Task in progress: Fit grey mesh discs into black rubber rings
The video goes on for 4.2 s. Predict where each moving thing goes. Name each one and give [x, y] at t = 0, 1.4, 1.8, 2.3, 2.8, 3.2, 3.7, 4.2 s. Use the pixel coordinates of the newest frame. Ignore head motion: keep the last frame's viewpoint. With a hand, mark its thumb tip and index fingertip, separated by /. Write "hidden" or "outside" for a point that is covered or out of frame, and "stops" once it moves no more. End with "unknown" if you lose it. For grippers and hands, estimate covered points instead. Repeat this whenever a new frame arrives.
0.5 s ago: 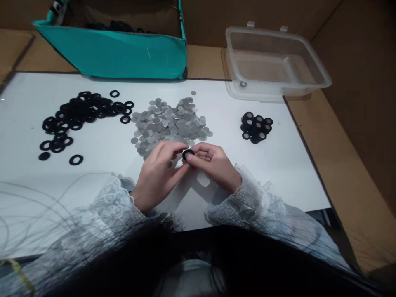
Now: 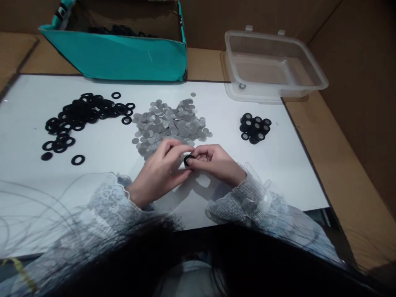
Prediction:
black rubber ring with grey mesh disc: [189, 160] [192, 167] [195, 165] [238, 132] [241, 137] stops
black rubber ring: hidden hidden hidden hidden hidden hidden [62, 112] [188, 146]
left hand: [186, 165]/[191, 155] [190, 174]/[196, 165] [192, 168]/[199, 161] [235, 137]/[238, 132] [218, 134]/[218, 134] [77, 116]/[82, 112] [82, 115]/[77, 104] [157, 138]/[159, 127]
right hand: [183, 164]/[189, 164] [189, 174]/[192, 174] [193, 169]/[195, 167] [333, 103]/[301, 114] [290, 107]/[274, 116] [191, 149]/[187, 147] [182, 147]/[178, 145] [186, 146]/[189, 148]

